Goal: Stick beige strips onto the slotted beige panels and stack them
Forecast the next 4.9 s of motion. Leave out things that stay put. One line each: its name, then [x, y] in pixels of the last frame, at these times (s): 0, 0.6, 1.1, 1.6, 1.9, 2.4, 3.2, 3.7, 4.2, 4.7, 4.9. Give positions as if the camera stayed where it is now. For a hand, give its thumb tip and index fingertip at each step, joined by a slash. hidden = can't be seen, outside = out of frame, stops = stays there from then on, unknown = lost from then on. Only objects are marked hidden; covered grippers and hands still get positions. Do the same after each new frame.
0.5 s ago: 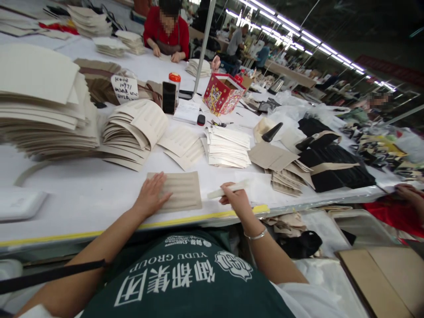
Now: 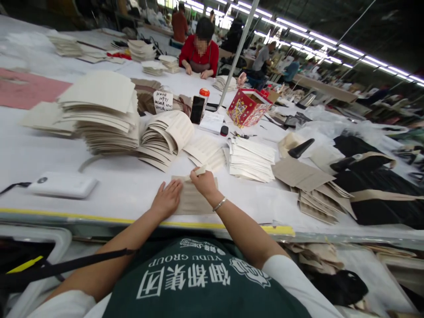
ribbed beige panel: [192, 195] [192, 197] [197, 204] [181, 205] [184, 203] [183, 203] [184, 202] [185, 203] [183, 199] [191, 204] [189, 203]
flat cream scraper tool: [202, 170] [209, 207] [218, 207] [227, 207] [219, 186] [225, 204] [211, 200] [228, 216] hidden [202, 177] [209, 194]
left hand: [177, 195]/[182, 184] [176, 196]/[180, 186] [216, 214]/[213, 197] [181, 209]/[186, 200] [183, 204]/[182, 187] [183, 202]/[182, 185] [186, 203]/[185, 185] [180, 197]/[184, 185] [180, 199]/[183, 186] [187, 208]/[186, 184] [188, 208]/[186, 184]
right hand: [194, 173]/[192, 177] [198, 208]/[197, 210] unknown

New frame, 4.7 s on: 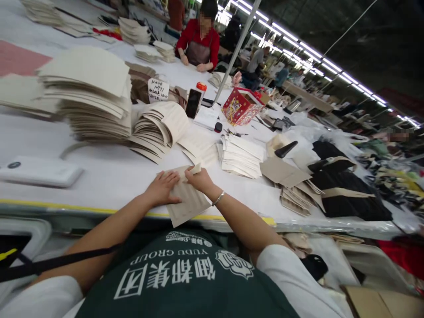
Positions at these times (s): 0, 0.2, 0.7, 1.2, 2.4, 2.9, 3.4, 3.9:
flat cream scraper tool: [195, 170] [201, 187] [189, 180] [187, 177] [185, 192] [178, 188] [170, 188] [230, 194]
left hand: [179, 200]/[179, 177] [180, 200]/[179, 177] [179, 203]/[178, 176] [179, 203]/[177, 175] [170, 204]/[170, 177] [169, 206]/[170, 177] [161, 186]/[169, 178] [169, 195]/[169, 177]
right hand: [187, 172]/[185, 177] [194, 189]/[192, 195] [184, 185]/[186, 191] [180, 180]/[179, 186] [176, 196]/[178, 201] [171, 192]/[171, 198] [164, 190]/[163, 194] [216, 195]/[215, 197]

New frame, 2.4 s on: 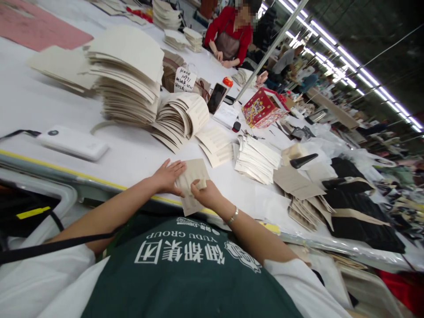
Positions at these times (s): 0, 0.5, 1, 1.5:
flat cream scraper tool: [200, 185] [194, 179] [187, 177] [244, 195]
left hand: [183, 193]/[186, 167] [181, 194]/[186, 168] [177, 174]/[184, 168] [183, 184]/[184, 167]
right hand: [191, 186]/[192, 191] [187, 182]/[186, 187] [181, 179]/[179, 182] [231, 193]/[229, 194]

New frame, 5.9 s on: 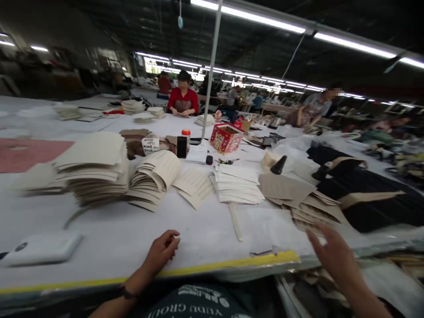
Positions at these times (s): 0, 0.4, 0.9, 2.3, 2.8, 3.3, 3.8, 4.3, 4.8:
slotted cream panel: [191, 181] [191, 181] [193, 182] [193, 235] [189, 233] [189, 233] [189, 233] hidden hidden
slotted cream panel: [197, 197] hidden hidden [196, 187] stops
beige sheet with white adhesive back: hidden hidden hidden hidden [237, 173] [233, 173] [208, 176] [193, 220] [198, 226]
left hand: [179, 236]/[179, 234] [170, 218]/[170, 214] [171, 212]/[172, 210] [183, 239]/[182, 222] [158, 229]/[156, 224] [157, 231]/[157, 226] [162, 228]/[159, 221] [175, 231]/[176, 229] [188, 238]/[185, 241]
right hand: [291, 227]/[289, 216] [191, 201]/[193, 191] [192, 201]/[192, 201] [193, 205]/[198, 196] [228, 168]/[227, 169] [226, 166]/[228, 168] [217, 181]/[218, 183] [213, 200]/[214, 198] [192, 250]/[187, 243]

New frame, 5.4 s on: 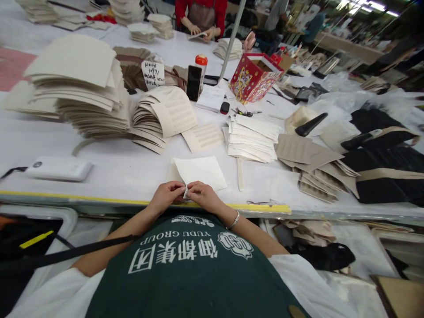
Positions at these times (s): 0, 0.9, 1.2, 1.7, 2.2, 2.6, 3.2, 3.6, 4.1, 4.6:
beige sheet with white adhesive back: [200, 173] [200, 173] [199, 173] [198, 169] [195, 170] [194, 170] [199, 179] [198, 182] [197, 174] [195, 173]
translucent backing paper: hidden hidden hidden [193, 162] [273, 179] [270, 181] stops
left hand: [187, 188]/[186, 189] [188, 190]/[187, 188] [189, 190]/[187, 187] [187, 180]/[183, 177] [172, 167]/[176, 161] [179, 167]/[179, 168] [182, 177]/[176, 159] [183, 176]/[180, 169] [185, 173]/[181, 163] [182, 177]/[176, 171]
right hand: [188, 195]/[186, 197] [189, 193]/[188, 196] [189, 193]/[189, 193] [220, 170]/[221, 172] [309, 180]/[308, 175] [199, 202]/[203, 177] [225, 175]/[222, 169] [218, 182]/[216, 180] [218, 186]/[216, 181] [219, 189]/[220, 188]

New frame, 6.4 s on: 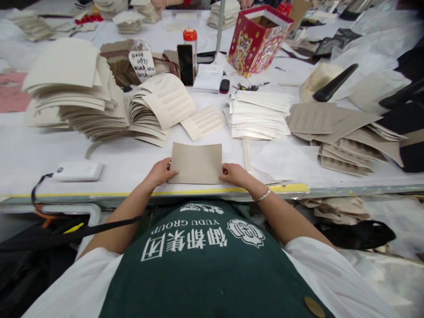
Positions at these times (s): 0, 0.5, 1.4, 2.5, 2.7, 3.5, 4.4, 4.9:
left hand: [179, 173]/[176, 165] [177, 172]/[174, 161] [216, 184]/[217, 181] [220, 174]/[219, 170] [213, 171]/[216, 166] [175, 187]/[179, 184] [190, 171]/[182, 166] [182, 158]/[178, 159]
right hand: [222, 176]/[223, 176] [222, 176]/[223, 175] [221, 162]/[224, 164] [222, 146]/[221, 142] [227, 144]/[222, 141] [218, 185]/[211, 182] [207, 174]/[213, 169] [211, 162]/[213, 161]

